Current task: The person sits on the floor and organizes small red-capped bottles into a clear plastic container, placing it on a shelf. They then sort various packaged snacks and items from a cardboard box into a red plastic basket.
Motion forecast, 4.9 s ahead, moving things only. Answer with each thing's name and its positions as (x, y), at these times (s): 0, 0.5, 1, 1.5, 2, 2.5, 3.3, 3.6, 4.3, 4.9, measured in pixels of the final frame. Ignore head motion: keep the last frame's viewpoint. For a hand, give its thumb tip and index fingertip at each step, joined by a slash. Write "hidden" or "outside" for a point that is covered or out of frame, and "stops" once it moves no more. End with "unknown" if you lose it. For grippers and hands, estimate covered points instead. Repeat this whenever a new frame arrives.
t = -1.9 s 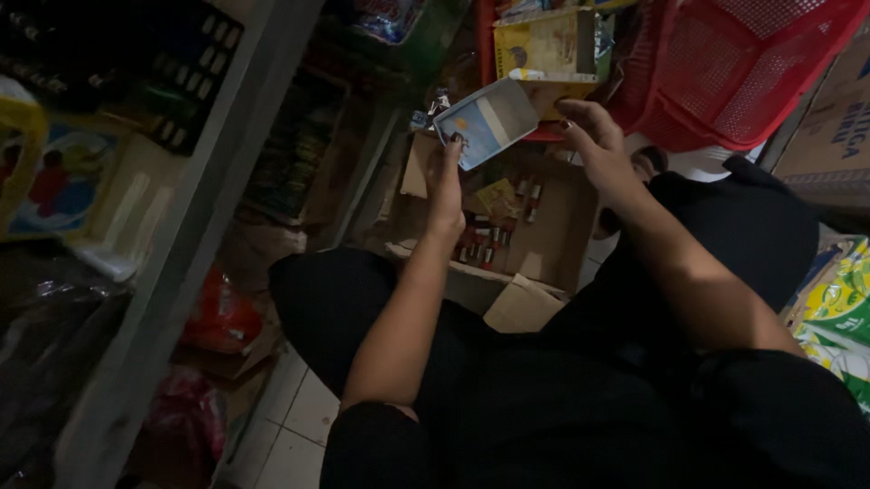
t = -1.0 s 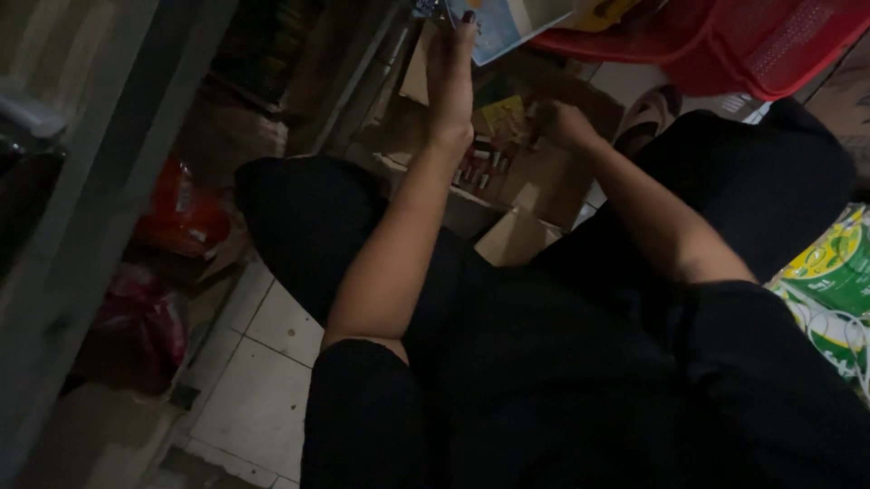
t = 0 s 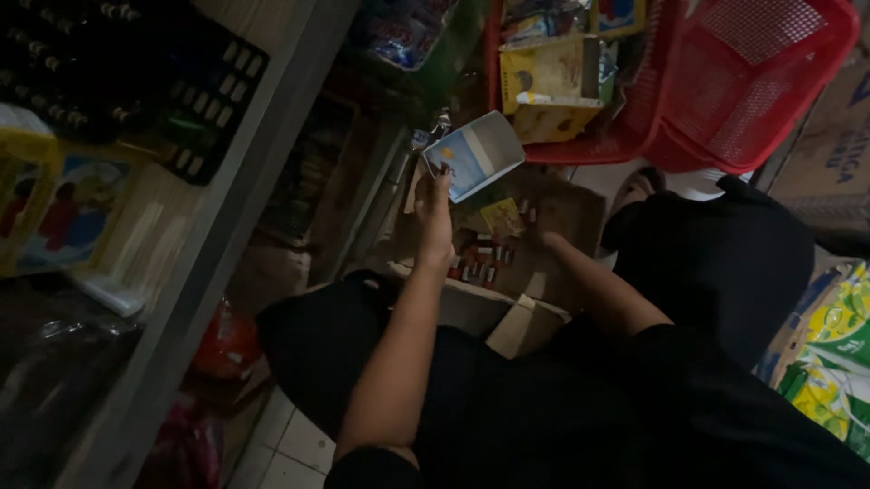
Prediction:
small open blue-grey box: (474, 155) (477, 144) (502, 165) (506, 179) (502, 175) (495, 173) (478, 168) (451, 175) (448, 150) (456, 146)
small red-capped bottle: hidden (526, 249) (560, 157) (528, 164) (524, 154) (520, 147) hidden hidden (457, 119) (469, 118)
small red-capped bottle: hidden (506, 224) (579, 99) (541, 136) (560, 132) (540, 166) hidden hidden (469, 135) (481, 133)
left hand: (443, 177)/(443, 165) (444, 164)/(439, 147) (465, 173)/(463, 170) (470, 183)/(467, 176) (468, 186)/(459, 177) (462, 187)/(452, 176) (432, 188)/(428, 164) (411, 186)/(420, 170) (410, 172)/(402, 159) (418, 164)/(412, 155)
right hand: (527, 226)/(521, 207) (519, 241)/(503, 216) (570, 137)/(592, 84) (545, 157)/(559, 114) (564, 142)/(571, 108) (540, 168)/(538, 157) (482, 245)/(473, 219) (464, 260)/(458, 235) (476, 256)/(472, 235) (462, 247)/(470, 228)

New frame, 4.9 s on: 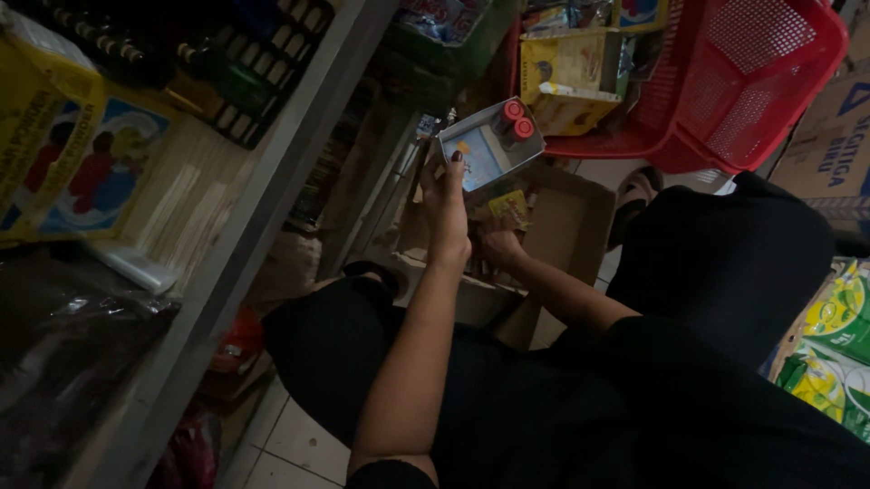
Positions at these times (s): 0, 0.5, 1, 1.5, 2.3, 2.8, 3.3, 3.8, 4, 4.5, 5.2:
small open blue-grey box: (491, 144) (488, 146) (502, 139) (520, 144) (536, 168) (538, 167) (539, 169) (535, 169) (532, 169) (530, 168) (541, 172)
small red-capped bottle: (507, 115) (505, 116) (520, 111) (539, 116) (560, 146) (559, 145) (558, 147) (558, 147) (556, 146) (549, 145) hidden
small red-capped bottle: (518, 132) (515, 134) (530, 127) (547, 131) (559, 149) (566, 161) (564, 163) (560, 162) (559, 162) (555, 161) hidden
small red-capped bottle: hidden hidden (509, 238) (629, 190) (627, 129) (624, 123) (614, 135) (581, 159) (570, 177) (559, 177) hidden
small red-capped bottle: hidden hidden (523, 243) (625, 226) (591, 163) (604, 165) (627, 187) (607, 204) (607, 206) (612, 130) (580, 144)
left hand: (454, 160)/(440, 151) (454, 162)/(439, 154) (467, 157)/(457, 149) (487, 159)/(486, 152) (507, 178)/(495, 168) (506, 178)/(491, 168) (507, 177)/(491, 168) (507, 178)/(490, 167) (505, 178)/(486, 167) (498, 178)/(481, 168) (517, 176)/(498, 166)
right hand: (471, 249)/(480, 230) (479, 250)/(480, 233) (510, 242)/(509, 242) (639, 210)/(610, 205) (616, 147)/(606, 139) (616, 138)/(596, 139) (609, 143)/(590, 147) (582, 174)/(584, 141) (578, 177)/(575, 154) (636, 110)/(609, 113) (585, 158)/(585, 120)

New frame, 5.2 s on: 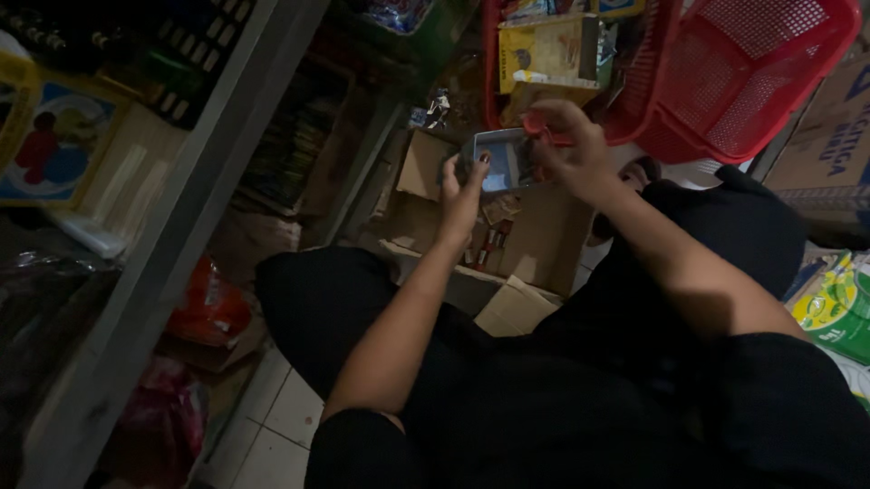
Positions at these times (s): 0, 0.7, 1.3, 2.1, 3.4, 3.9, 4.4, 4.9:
small open blue-grey box: (507, 159) (506, 160) (476, 138) (464, 147) (462, 127) (500, 142) stops
small red-capped bottle: hidden hidden (492, 109) hidden (475, 94) (520, 115) stops
small red-capped bottle: hidden hidden (501, 123) hidden (486, 109) (526, 131) hidden hidden
small red-capped bottle: hidden hidden (507, 141) hidden (493, 126) (528, 149) hidden hidden
small red-capped bottle: (533, 130) (518, 143) (476, 117) hidden (459, 106) (502, 122) (508, 121) (501, 125)
small red-capped bottle: hidden hidden hidden hidden (546, 140) (558, 114) (520, 136) (504, 142)
small red-capped bottle: hidden hidden hidden hidden (541, 105) (575, 87) (536, 114) (531, 121)
left hand: (481, 162)/(469, 153) (478, 165)/(467, 155) (446, 158)/(435, 150) (424, 158)/(424, 148) (429, 151)/(415, 138) (465, 155)/(454, 147) (471, 157)/(459, 147) (467, 156)/(452, 148)
right hand: (539, 145)/(537, 106) (528, 154)/(525, 125) (534, 138)/(534, 122) (477, 234)/(485, 228) (542, 114)/(529, 113) (561, 110)/(559, 83) (522, 131)/(517, 105) (527, 136)/(520, 110)

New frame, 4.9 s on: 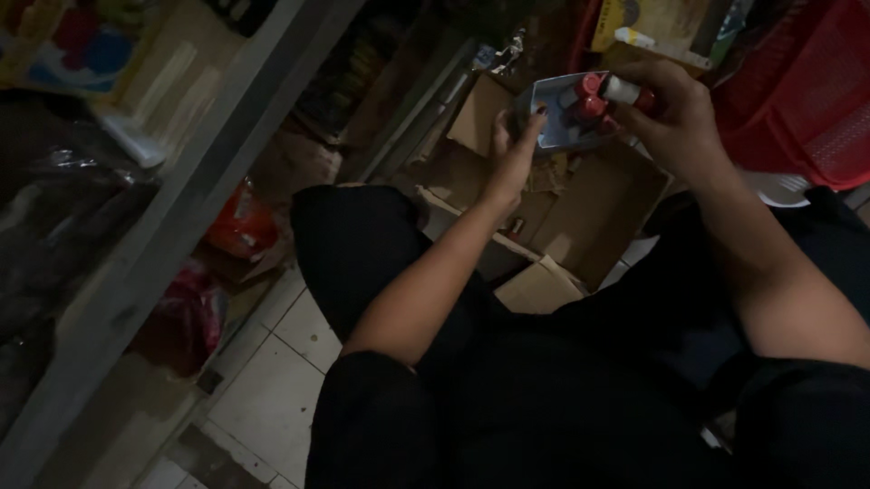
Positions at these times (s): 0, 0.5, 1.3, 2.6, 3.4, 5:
small open blue-grey box: (571, 111) (570, 112) (555, 98) (519, 64) (576, 72) (567, 77)
small red-capped bottle: (605, 82) (603, 83) (582, 66) (539, 27) (601, 37) (595, 43)
small red-capped bottle: hidden hidden (589, 85) (550, 45) (608, 56) (601, 63)
small red-capped bottle: hidden hidden (591, 107) (556, 64) (614, 77) (607, 84)
small red-capped bottle: (583, 88) (579, 89) (559, 73) (519, 36) (581, 44) (573, 49)
small red-capped bottle: (587, 110) (581, 110) (567, 94) (530, 54) (590, 63) (583, 71)
small red-capped bottle: (627, 92) (607, 115) (568, 115) (538, 74) (593, 83) (585, 91)
small yellow sachet: (548, 173) (548, 173) (548, 173) (611, 99) hidden hidden
left hand: (537, 115)/(519, 102) (535, 120)/(510, 106) (518, 113)/(504, 96) (484, 80)/(480, 73) (541, 84)/(530, 80) (531, 90)/(518, 80)
right hand: (616, 109)/(618, 76) (607, 131)/(603, 96) (577, 172)/(572, 161) (649, 99)/(634, 93) outside outside

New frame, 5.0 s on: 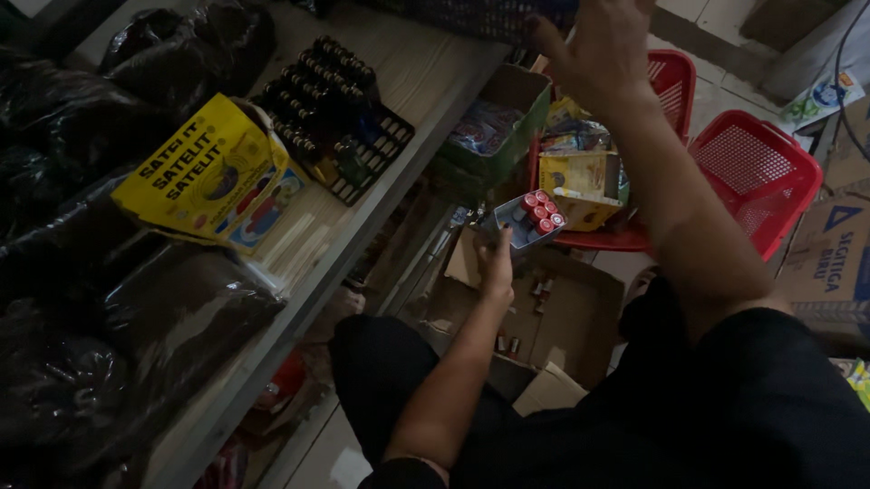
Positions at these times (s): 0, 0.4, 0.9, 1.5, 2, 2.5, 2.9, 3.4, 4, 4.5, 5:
small open blue-grey box: (527, 220) (524, 221) (523, 219) (538, 207) (546, 200) (554, 193) (561, 196) (557, 196) (555, 193) (542, 188) (556, 190)
small red-capped bottle: (540, 197) (535, 198) (533, 197) (553, 188) (559, 182) (566, 174) (575, 177) (569, 176) (566, 173) (554, 166) (567, 169)
small red-capped bottle: (548, 208) (544, 209) (543, 208) (558, 199) (565, 193) (572, 186) (581, 189) (575, 188) (574, 184) (562, 178) (574, 181)
small red-capped bottle: (556, 220) (551, 221) (550, 220) (562, 212) (569, 205) (577, 198) (586, 201) (581, 200) (580, 197) (568, 190) (580, 193)
small red-capped bottle: (526, 202) (523, 204) (523, 203) (540, 192) (547, 185) (555, 178) (562, 182) (556, 181) (555, 178) (542, 172) (555, 174)
small red-capped bottle: (537, 215) (534, 214) (532, 214) (545, 204) (553, 197) (561, 190) (568, 194) (562, 193) (562, 190) (550, 184) (562, 185)
small red-capped bottle: (542, 227) (538, 226) (538, 226) (549, 217) (557, 210) (565, 203) (572, 206) (567, 207) (566, 203) (555, 197) (566, 199)
small yellow sachet: hidden hidden hidden outside (471, 42) (477, 24) (481, 11) hidden hidden hidden hidden
blue basket of seasoning sachets: (489, 16) (489, 16) (485, 14) outside outside outside stops
orange Masako sachet: hidden hidden hidden (356, 10) (356, 10) (356, 10) (356, 10) (356, 10) (356, 10) (322, 21) outside
left hand: (504, 231)/(492, 227) (503, 230)/(493, 228) (502, 231)/(493, 226) (515, 216)/(500, 210) (517, 197)/(505, 192) (533, 197)/(514, 193) (537, 198)/(520, 193) (530, 203)/(517, 201) (530, 203)/(514, 199) (518, 198)/(503, 195) (530, 198)/(516, 194)
right hand: (541, 32)/outside (538, 32)/outside (568, 27)/outside (509, 15)/outside (436, 105)/(457, 88) (438, 19)/(414, 8) outside (474, 9)/(462, 28) (451, 48)/(458, 40) (360, 45)/outside outside

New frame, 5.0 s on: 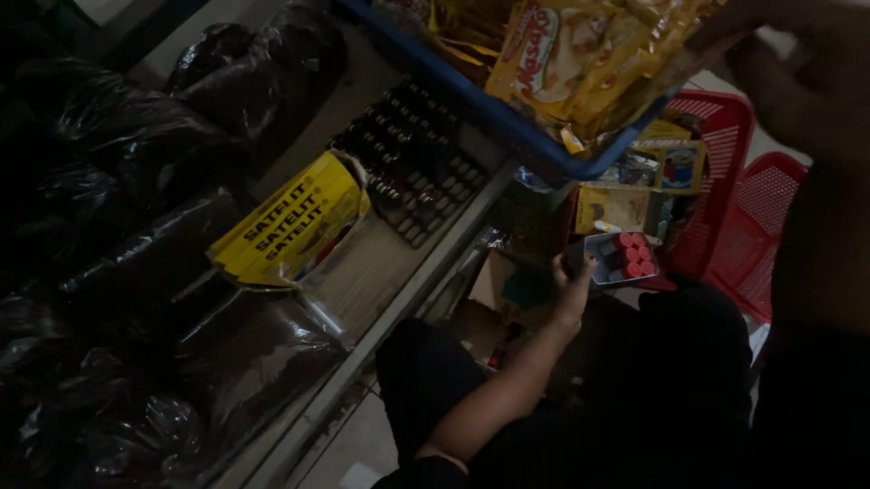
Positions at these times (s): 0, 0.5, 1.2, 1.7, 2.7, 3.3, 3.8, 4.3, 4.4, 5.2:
small open blue-grey box: (620, 258) (620, 257) (586, 242) (557, 247) (577, 272) (584, 272) (589, 268) (585, 265) (585, 266) (596, 247)
small red-capped bottle: (636, 240) (635, 238) hidden hidden hidden hidden hidden hidden hidden (618, 227)
small red-capped bottle: (642, 254) (642, 252) hidden hidden hidden hidden hidden hidden hidden (624, 240)
small red-capped bottle: (646, 268) (647, 265) hidden hidden hidden hidden hidden hidden hidden (628, 256)
small red-capped bottle: (623, 242) (622, 239) hidden hidden hidden hidden hidden hidden hidden (601, 229)
small red-capped bottle: (628, 255) (628, 254) hidden hidden hidden hidden hidden hidden hidden (608, 244)
small red-capped bottle: (629, 270) (631, 269) hidden hidden hidden hidden hidden hidden hidden (610, 260)
bunch of red-capped bottles: hidden hidden hidden (567, 373) (543, 358) hidden hidden hidden hidden (706, 264)
left hand: (592, 262)/(574, 251) (591, 262)/(572, 251) (561, 254)/(544, 241) (539, 262)/(534, 247) (553, 273)/(539, 249) (565, 265)/(561, 258) (565, 262)/(543, 245) (559, 266)/(532, 243) (560, 266)/(532, 243) (565, 255)/(555, 246)
right hand: (727, 37)/(700, 51) (671, 74)/(651, 73) (733, 206)/(754, 156) (672, 311)/(659, 292) (552, 368)/(527, 345) (535, 366)/(512, 343) (532, 364)/(509, 341) (536, 363)/(513, 339) (536, 364)/(514, 338) (715, 259)/(689, 236)

